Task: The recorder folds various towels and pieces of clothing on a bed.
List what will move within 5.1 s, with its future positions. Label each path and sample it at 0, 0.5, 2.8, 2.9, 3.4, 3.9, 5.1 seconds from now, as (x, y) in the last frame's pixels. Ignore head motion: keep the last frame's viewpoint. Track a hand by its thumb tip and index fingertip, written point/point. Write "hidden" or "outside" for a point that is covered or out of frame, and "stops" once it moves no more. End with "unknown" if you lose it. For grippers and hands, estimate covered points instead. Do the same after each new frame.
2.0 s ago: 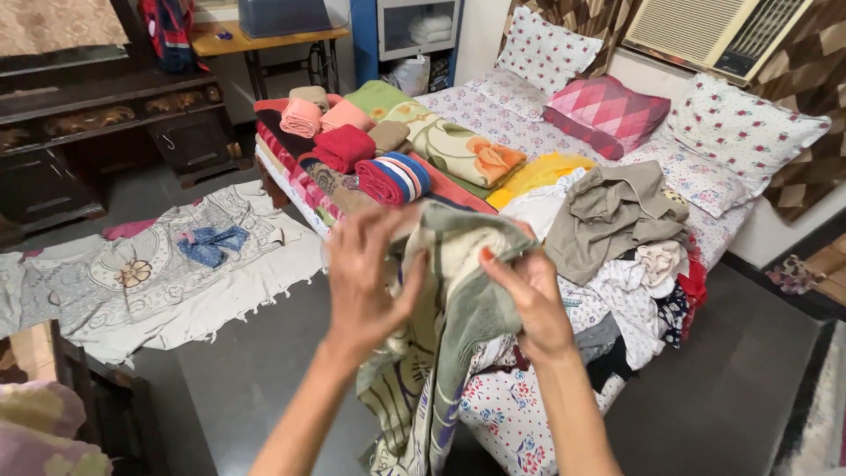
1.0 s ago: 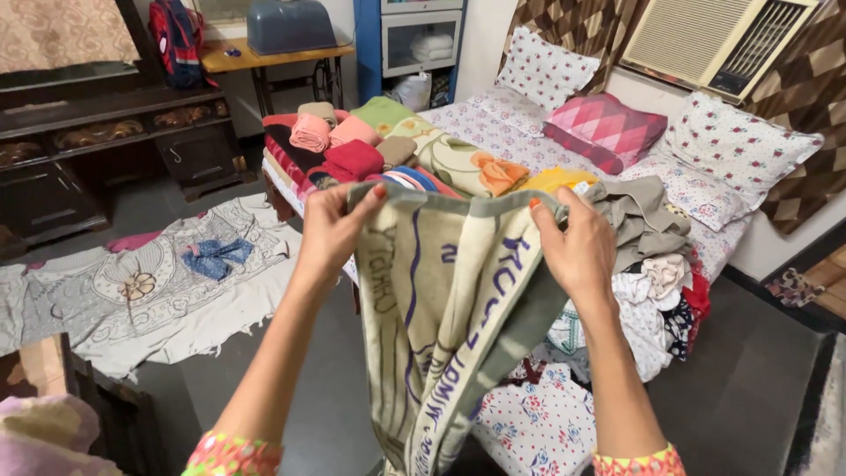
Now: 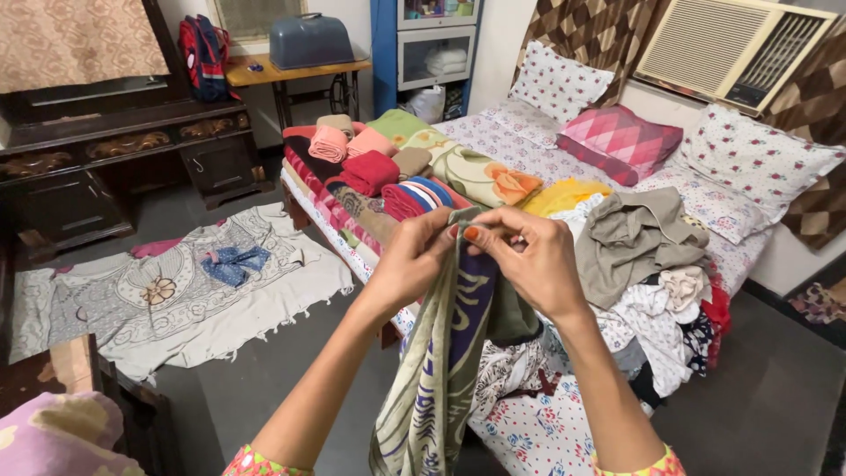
green and purple Wimbledon towel: (443, 344) (443, 337) (428, 236) (423, 233) (408, 232) (363, 225) (381, 309)
left hand: (459, 229)/(468, 231) (458, 228)/(472, 220) (322, 285)/(305, 272) (327, 292)/(310, 273) (292, 319)/(287, 306) (157, 268)/(155, 282) (301, 281)/(290, 269)
right hand: (472, 232)/(470, 224) (457, 204)/(473, 201) outside outside outside outside (281, 189)/(297, 173)

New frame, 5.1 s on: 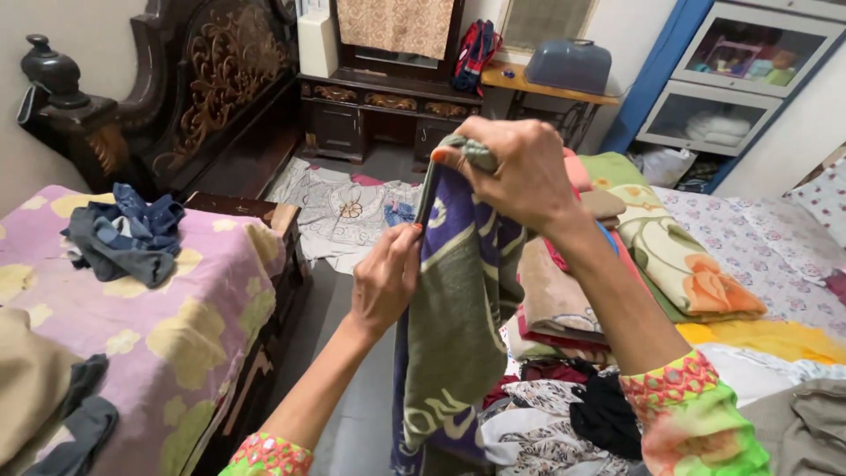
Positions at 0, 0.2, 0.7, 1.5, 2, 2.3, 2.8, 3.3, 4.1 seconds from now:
green and purple Wimbledon towel: (456, 297) (463, 279) (488, 239) outside outside outside outside outside outside
dark grey sock: (82, 420) (82, 420) (82, 420) (82, 420) (82, 420) (82, 420) outside (167, 397) (204, 271)
bunch of blue and grey socks: (126, 235) (126, 235) (126, 235) (126, 235) (126, 235) (126, 235) (126, 235) (126, 235) (186, 231)
left hand: (418, 240)/(413, 225) (417, 244)/(414, 235) (384, 333)/(385, 296) unknown
right hand: (433, 161)/(456, 156) (463, 133)/(479, 128) (581, 52)/(594, 45) outside outside unknown

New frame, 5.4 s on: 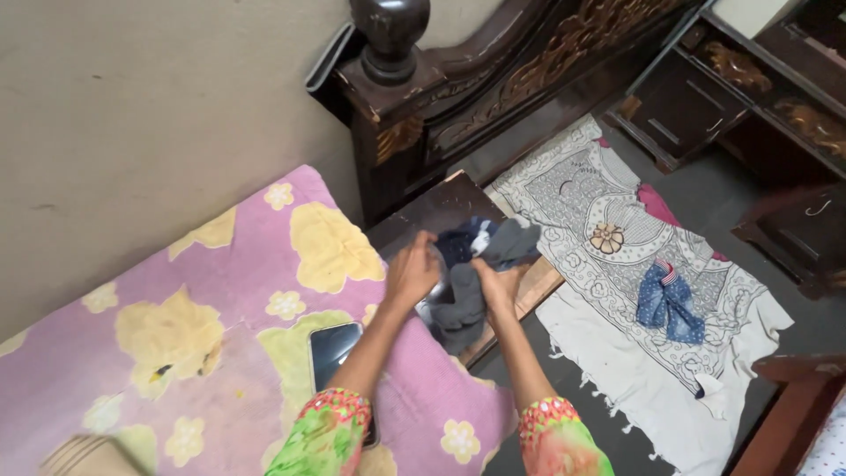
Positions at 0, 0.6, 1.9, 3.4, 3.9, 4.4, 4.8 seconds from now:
bunch of blue and grey socks: (469, 271) (461, 253) (435, 308) (435, 308) hidden hidden hidden
folded beige cloth: (86, 459) hidden outside (497, 206) (439, 261) stops
left hand: (432, 259)/(431, 239) (421, 243)/(410, 195) outside (388, 241)/(372, 215) (334, 287)/(334, 273) (144, 472)/(161, 433) outside
right hand: (475, 260)/(486, 254) (438, 262)/(476, 237) outside (563, 252)/(540, 217) (483, 339)/(479, 344) (453, 351)/(455, 333) outside

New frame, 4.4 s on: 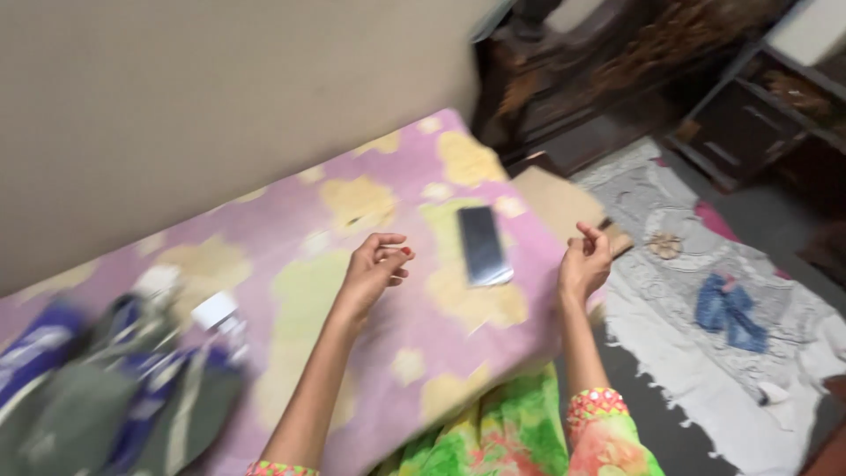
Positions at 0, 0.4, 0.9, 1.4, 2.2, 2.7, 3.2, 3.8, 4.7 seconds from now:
green and purple Wimbledon towel: (112, 403) (112, 403) (112, 403) (100, 407) (189, 380) (209, 373) (231, 324) (222, 314) outside
left hand: (402, 252)/(402, 241) (171, 353)/(177, 332) (84, 363)/(93, 343) (79, 399)/(111, 361) (156, 356)/(169, 306) (95, 286)/(118, 260) (178, 123)/(175, 88) (327, 169)/(342, 126) unknown
right hand: (578, 241)/(581, 228) (336, 313)/(326, 303) (222, 316)/(246, 314) (151, 378)/(148, 360) (297, 321)/(305, 306) (417, 361)/(421, 345) (387, 301)/(405, 263) (425, 194)/(413, 153) unknown

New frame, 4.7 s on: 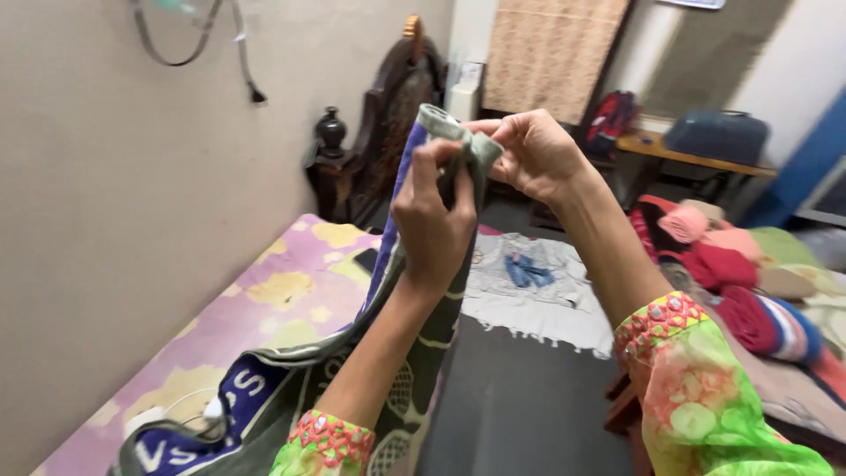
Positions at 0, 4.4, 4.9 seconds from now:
green and purple Wimbledon towel: (377, 344) (740, 264) (544, 307)
left hand: (464, 164)/(455, 146) (613, 246)/(606, 254) (421, 290)/(431, 296)

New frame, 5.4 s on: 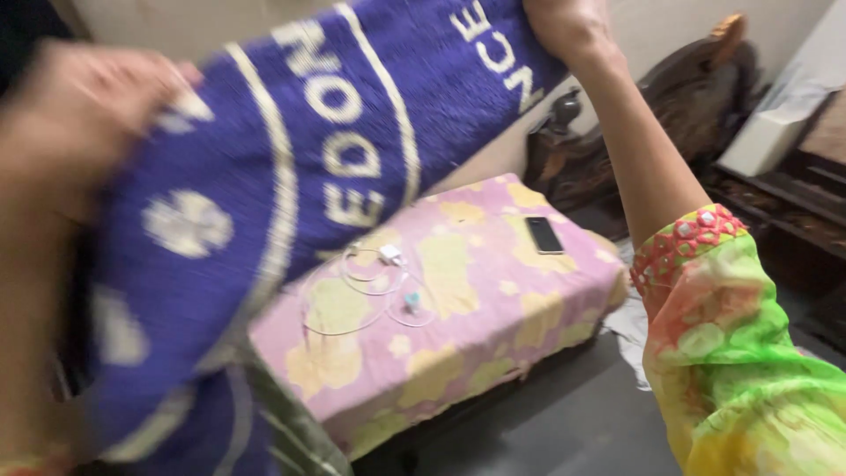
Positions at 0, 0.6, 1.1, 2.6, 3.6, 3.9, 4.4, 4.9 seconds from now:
green and purple Wimbledon towel: (251, 198) (396, 194) (427, 265) (397, 302) (344, 311) (326, 322) (280, 359) (160, 319)
left hand: (200, 88)/(211, 111) (365, 143)/(371, 148) (415, 237)/(412, 243) (387, 271)/(384, 275) (291, 331)/(302, 336) (293, 334)/(283, 320) (271, 336)/(285, 338) (21, 86)/(114, 142)
right hand: outside/(541, 4) (541, 72)/(552, 98) (502, 178)/(515, 187) (411, 258)/(421, 247) (343, 331)/(352, 335) (310, 354)/(317, 353) (275, 390)/(282, 379) (291, 152)/(303, 137)

